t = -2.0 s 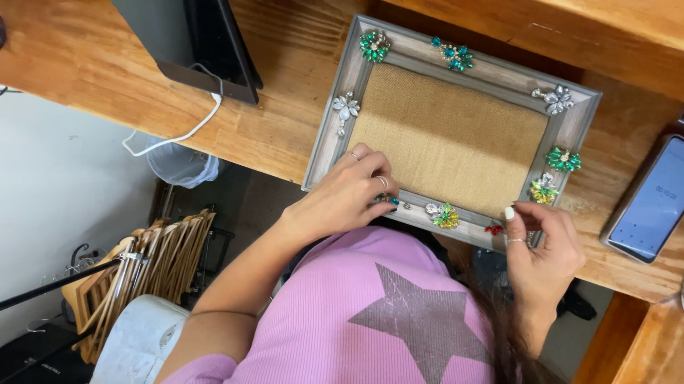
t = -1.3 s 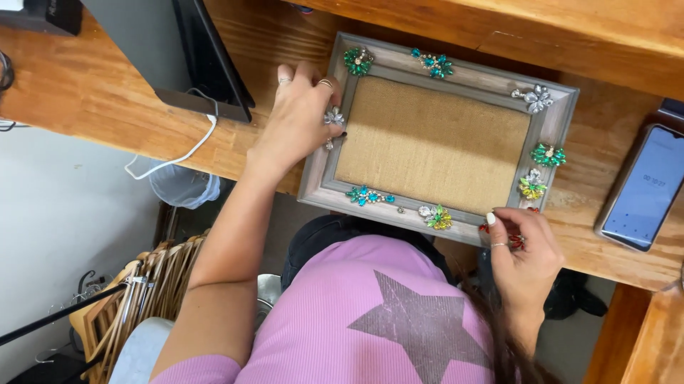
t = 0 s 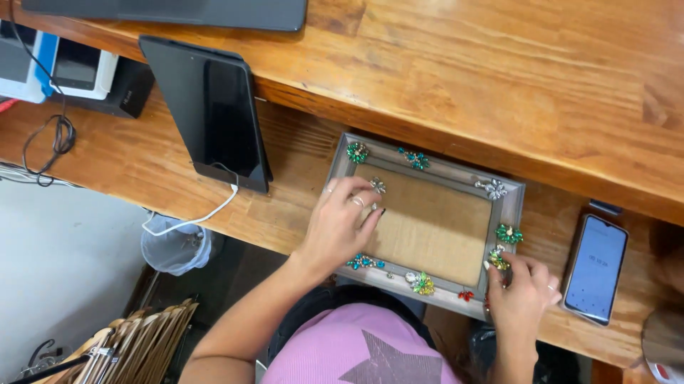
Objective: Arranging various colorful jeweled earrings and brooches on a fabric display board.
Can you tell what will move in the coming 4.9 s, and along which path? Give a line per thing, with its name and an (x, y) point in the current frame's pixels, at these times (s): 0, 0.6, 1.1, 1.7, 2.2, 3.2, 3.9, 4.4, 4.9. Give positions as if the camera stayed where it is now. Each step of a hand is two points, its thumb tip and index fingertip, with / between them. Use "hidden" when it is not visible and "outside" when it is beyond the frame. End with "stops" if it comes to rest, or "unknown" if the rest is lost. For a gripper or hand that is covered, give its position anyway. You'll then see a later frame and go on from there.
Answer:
yellow-green crystal earring: (497, 258) (446, 216) (415, 193) stops
green fan earring: (357, 153) (357, 153) (357, 153) (358, 152) (364, 155) (366, 229) stops
yellow-green crystal earring: (420, 283) (420, 283) (420, 283) (420, 283) (420, 283) (421, 276) (397, 226) (392, 225) (393, 231)
teal crystal drop earring: (364, 261) (364, 261) (364, 261) (364, 261) (364, 261) (364, 261) (368, 258) (363, 249) (384, 243)
left hand: (379, 209)/(378, 199) (405, 266)/(406, 255) (361, 199)/(360, 179) (354, 164)/(352, 137) (343, 164)/(353, 156) (370, 235)/(371, 215) (364, 265)/(359, 250) (367, 259)/(369, 242) (386, 253)/(392, 237)
right hand: (492, 271)/(502, 256) (448, 217)/(447, 210) (405, 220)/(419, 197) (438, 266)/(443, 252) (438, 275)/(439, 262) (434, 276)/(437, 266) (411, 231)/(412, 219) (409, 233)/(410, 224) (441, 246)/(443, 239)

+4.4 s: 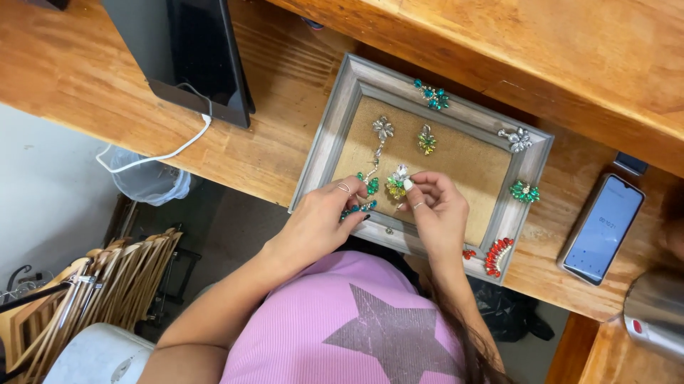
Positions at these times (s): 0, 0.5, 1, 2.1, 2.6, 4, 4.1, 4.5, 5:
teal crystal drop earring: (360, 208) (385, 205) (442, 200) (423, 204) stops
small red crystal piece: (468, 254) (469, 254) (469, 254) (444, 216) stops
teal crystal drop earring: (433, 96) (433, 96) (433, 96) (433, 96) (432, 98) (399, 163) stops
green fan earring: (525, 192) (525, 192) (525, 192) (525, 192) (525, 192) (518, 190) (518, 192) (496, 188) (448, 156)
left hand: (363, 216)/(366, 197) (386, 212)/(394, 195) (440, 204)/(454, 191) (424, 197)/(421, 187) (418, 92)/(413, 88) (388, 190)/(393, 183) (375, 205)/(377, 204) (375, 223)/(375, 223) (388, 236)/(383, 235)
right hand: (411, 187)/(413, 178) (447, 205)/(450, 198) (462, 260)/(474, 247) (453, 217)/(467, 205) (483, 242)/(488, 236) (511, 194)/(529, 187) (512, 194)/(530, 191) (506, 189)/(515, 181) (460, 151)/(468, 145)

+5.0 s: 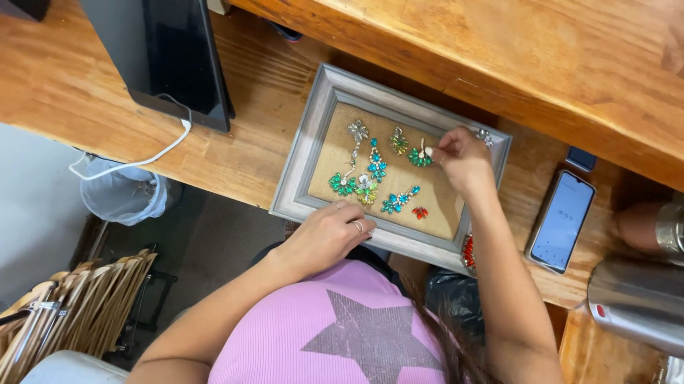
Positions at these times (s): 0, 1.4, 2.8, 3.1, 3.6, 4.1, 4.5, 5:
silver flower drop earring: (484, 137) (472, 155) (441, 168) stops
curved red crystal ear cuff: (468, 252) (468, 252) (467, 251) (465, 247) (454, 224) (443, 212) stops
left hand: (369, 231)/(365, 231) (357, 225)/(359, 227) (363, 202)/(356, 179) (380, 226)/(370, 210) (373, 217)/(374, 170) (368, 222)/(362, 175) (375, 229)/(359, 168) (380, 231)/(376, 183)
right hand: (433, 154)/(439, 148) (472, 163)/(479, 159) (476, 249)/(486, 250) (457, 257)/(471, 259) (457, 225)/(457, 230) (449, 213)/(453, 214) (461, 213)/(471, 209) (464, 192)/(468, 189)

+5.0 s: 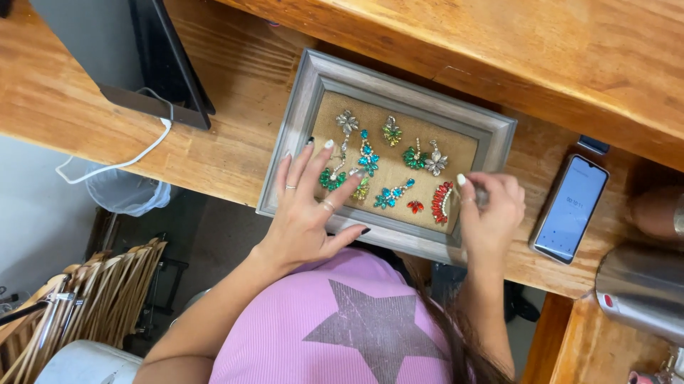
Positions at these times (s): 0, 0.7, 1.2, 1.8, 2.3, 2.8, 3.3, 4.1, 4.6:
silver flower drop earring: (346, 125) (346, 125) (346, 125) (346, 125) (346, 125) (346, 125) (347, 123) (258, 102) (313, 95)
silver flower drop earring: (435, 160) (449, 155) stops
left hand: (369, 228)/(363, 178) (344, 232)/(337, 218) (337, 195)/(331, 173) (330, 159)/(335, 157) (342, 161)/(339, 152) (342, 157)/(333, 145) (343, 133)/(351, 120) (255, 118)/(247, 91) (305, 108)/(293, 75)
right hand: (463, 181)/(467, 178) (451, 134)/(458, 139) (469, 160)/(478, 158) (455, 210)/(458, 217) (460, 205)/(463, 211) (456, 204)/(458, 210) (452, 206)/(455, 210) (450, 208)/(452, 211) (450, 215)/(452, 214)

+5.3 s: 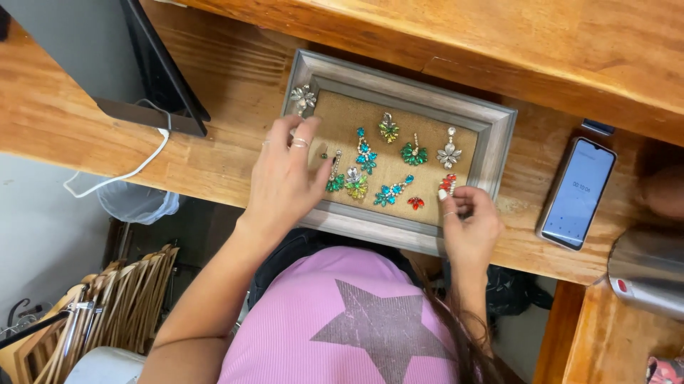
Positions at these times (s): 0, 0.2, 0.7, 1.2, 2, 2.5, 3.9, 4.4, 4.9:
yellow-green crystal earring: (356, 183) (356, 183) (356, 183) (356, 183) (356, 183) (363, 184) (295, 160) (292, 149) (292, 149)
teal crystal drop earring: (391, 192) (391, 192) (391, 192) (391, 192) (391, 192) (391, 192) (489, 186) (484, 185) (482, 186)
curved red crystal ear cuff: (448, 186) (512, 158) (499, 141) (497, 151) stops
left hand: (327, 162)/(316, 121) (327, 175)/(318, 141) (316, 153)/(324, 152) (281, 178)/(283, 174) (279, 198)/(276, 186) (354, 198)/(362, 175) (279, 157)/(298, 149) (306, 171)/(315, 148) (349, 174)/(347, 154)
right hand: (447, 197)/(454, 193) (521, 170)/(519, 163) (501, 157)/(499, 154) (440, 201)/(443, 193) (408, 236)/(407, 232) (420, 194)/(419, 176) (492, 202)/(503, 194) (483, 196)/(497, 194) (429, 207)/(432, 204)

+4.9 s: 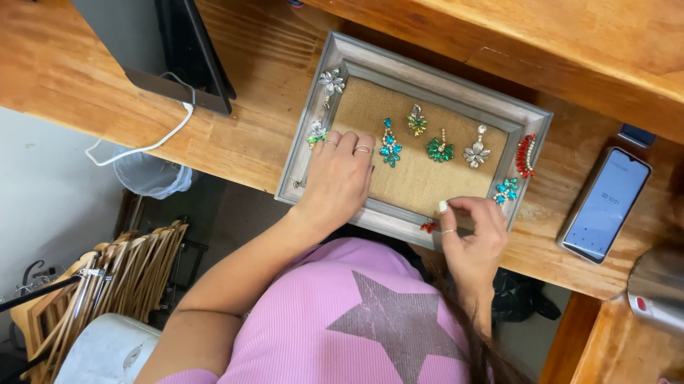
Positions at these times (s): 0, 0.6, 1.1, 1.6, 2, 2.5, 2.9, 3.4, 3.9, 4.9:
teal crystal drop earring: (389, 145) (389, 145) (389, 145) (391, 146) (389, 160) (386, 171) (411, 207) (452, 244) (465, 239) (466, 235)
green fan earring: (440, 150) (440, 150) (440, 150) (432, 155) (408, 218) stops
left hand: (369, 167)/(368, 147) (358, 214)/(368, 202) (369, 212)/(371, 197) (384, 130)/(381, 116) (384, 143)/(384, 134) (373, 172)/(381, 163) (394, 196)/(401, 185) (395, 177)/(410, 160) (413, 132)/(428, 96) (409, 124)/(427, 118)
right hand: (447, 208)/(451, 205) (433, 212)/(441, 207) (441, 165)/(451, 145) (432, 154)/(441, 147) (407, 209)/(403, 205) (406, 211)/(400, 205) (417, 215)/(422, 193) (463, 250)/(461, 241) (480, 242)/(479, 228) (480, 227)/(479, 214)

